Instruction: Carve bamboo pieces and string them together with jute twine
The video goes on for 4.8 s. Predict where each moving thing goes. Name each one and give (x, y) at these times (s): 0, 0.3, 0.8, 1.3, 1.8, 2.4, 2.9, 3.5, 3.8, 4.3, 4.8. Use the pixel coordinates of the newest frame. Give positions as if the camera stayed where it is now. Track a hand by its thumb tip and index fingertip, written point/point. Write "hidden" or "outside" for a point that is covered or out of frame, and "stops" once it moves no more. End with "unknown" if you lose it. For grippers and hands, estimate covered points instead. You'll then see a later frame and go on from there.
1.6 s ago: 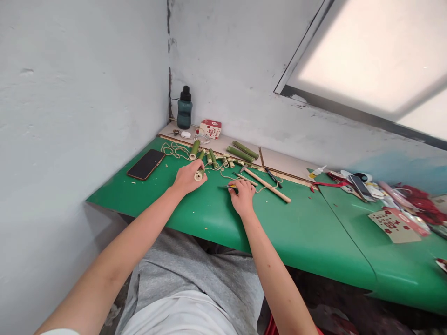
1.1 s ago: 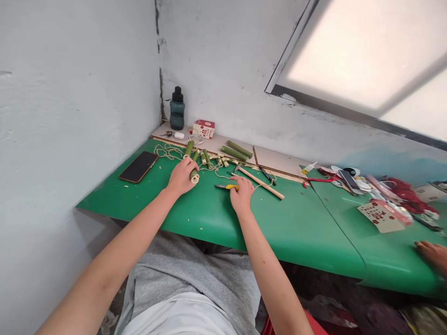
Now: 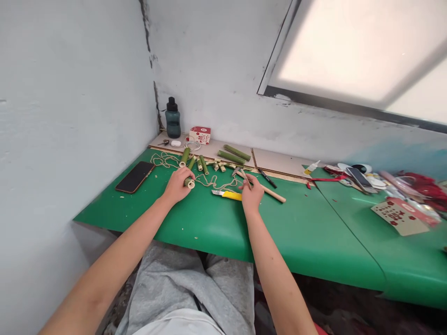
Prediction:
green bamboo tube: (188, 181) (188, 181) (200, 173) (200, 175) (199, 178) (199, 173) (193, 170) (183, 167) stops
pale carved bamboo stick: (247, 179) (260, 181) (242, 164) (226, 178) (228, 174) (227, 178) (216, 179) (212, 168) (209, 162) (210, 161) (212, 168)
wooden-handled hammer: (264, 188) (264, 188) (264, 188) (264, 188) (264, 188) (264, 188) (264, 188) (263, 188) (239, 169) (245, 167) (232, 172)
left hand: (189, 183)/(193, 181) (189, 183)/(194, 182) (198, 174)/(206, 169) (197, 172)/(202, 173) (204, 178)/(206, 176) (216, 186)/(210, 183) (211, 177)/(205, 179) (205, 168)/(199, 173) (202, 163)/(195, 169) (202, 163)/(195, 169) (205, 166)/(198, 172)
right hand: (247, 180)/(244, 175) (259, 180)/(259, 173) (246, 156)/(250, 164) (227, 182)/(225, 175) (227, 178)/(225, 169) (222, 177)/(220, 175) (241, 165)/(233, 164) (252, 181)/(251, 181) (240, 168)/(237, 173) (246, 165)/(239, 175) (241, 168)/(235, 177)

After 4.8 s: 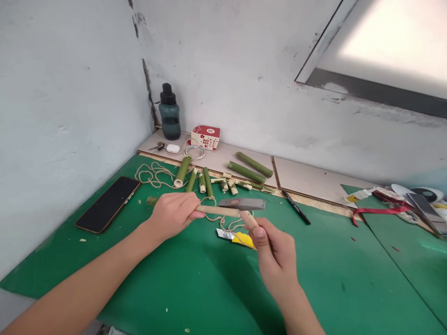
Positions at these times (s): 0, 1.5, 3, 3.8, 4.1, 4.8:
pale carved bamboo stick: (217, 211) (208, 198) (210, 199) (210, 203) (210, 203) (207, 200)
wooden-handled hammer: (251, 222) (336, 227) (259, 221) (256, 224) (258, 225) (312, 232)
left hand: (204, 212)/(194, 213) (199, 203)/(186, 206) (199, 202)/(188, 206) stops
right hand: (271, 225)/(257, 234) (306, 230)/(283, 239) (280, 227)/(261, 237) (278, 229)/(260, 244) (280, 228)/(261, 239) (292, 232)/(268, 239)

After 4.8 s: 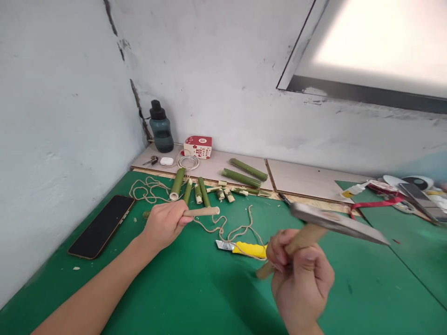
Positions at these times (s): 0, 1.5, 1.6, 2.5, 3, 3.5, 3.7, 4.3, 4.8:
wooden-handled hammer: (305, 238) (277, 230) (247, 233) (271, 233) (250, 234) (283, 234) (315, 238) (314, 245) (274, 232)
right hand: (284, 240)/(263, 249) (275, 236)/(259, 249) (264, 236)/(251, 253) (283, 240)/(264, 251) (272, 240)/(256, 257) (280, 242)/(263, 254) (294, 240)/(271, 249) (293, 244)/(268, 256) (281, 239)/(258, 252)

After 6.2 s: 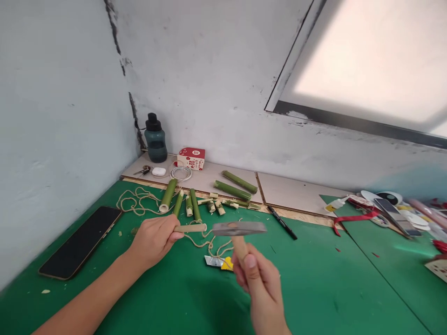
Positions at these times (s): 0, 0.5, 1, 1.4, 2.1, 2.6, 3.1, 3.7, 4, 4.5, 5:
pale carved bamboo stick: (190, 228) (190, 230) (188, 228) (189, 230) (187, 227) (186, 234) (187, 233) (188, 236) (186, 236) (182, 239) (188, 235)
wooden-handled hammer: (241, 248) (255, 248) (287, 258) (235, 250) (257, 249) (233, 258) (298, 267) (283, 264) (294, 266) (277, 270) (235, 266)
left hand: (180, 233)/(174, 235) (179, 233)/(173, 235) (179, 233)/(173, 235) (178, 233)/(173, 234) (178, 233)/(173, 235) (175, 236)/(173, 237) (176, 237)/(173, 239) (176, 240)/(173, 243) (175, 240)/(173, 243) (171, 243)/(169, 243) (175, 239)/(171, 240)
right hand: (260, 255)/(244, 274) (262, 255)/(247, 274) (272, 258)/(251, 271) (249, 254)/(237, 277) (268, 258)/(249, 274) (256, 261)/(244, 284) (279, 265)/(254, 272) (278, 266)/(255, 276) (277, 269)/(254, 279) (277, 278)/(252, 282) (259, 272)/(243, 284)

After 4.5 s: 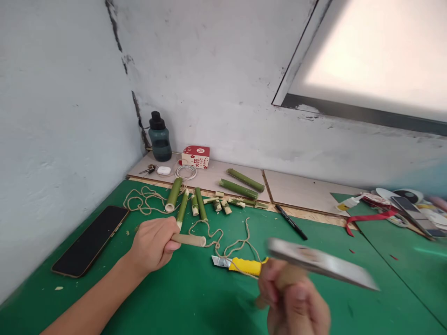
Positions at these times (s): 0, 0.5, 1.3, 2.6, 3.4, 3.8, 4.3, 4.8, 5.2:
pale carved bamboo stick: (189, 240) (195, 236) (193, 241) (192, 234) (190, 233) (193, 234) stops
wooden-handled hammer: (291, 276) (244, 270) (243, 260) hidden (289, 266) (238, 261) (265, 261) (295, 265) (239, 258)
left hand: (179, 245)/(176, 244) (182, 240)/(178, 241) (181, 241)/(178, 241) (183, 239)/(179, 237) stops
right hand: (291, 286)/(264, 287) (271, 278)/(253, 289) (271, 270)/(251, 285) unknown

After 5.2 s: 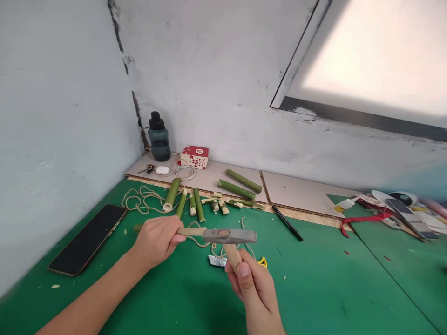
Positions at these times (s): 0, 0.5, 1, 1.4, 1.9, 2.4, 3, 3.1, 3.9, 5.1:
wooden-handled hammer: (234, 256) (258, 254) (286, 260) (237, 253) (261, 257) (298, 269) (284, 264) (285, 256) hidden (264, 260)
right hand: (258, 261)/(242, 279) (264, 261)/(242, 274) (271, 262)/(248, 274) (260, 262)/(240, 276) (270, 268)/(248, 276) (280, 272)/(255, 281) (276, 269)/(251, 278) (286, 267)/(262, 276) unknown

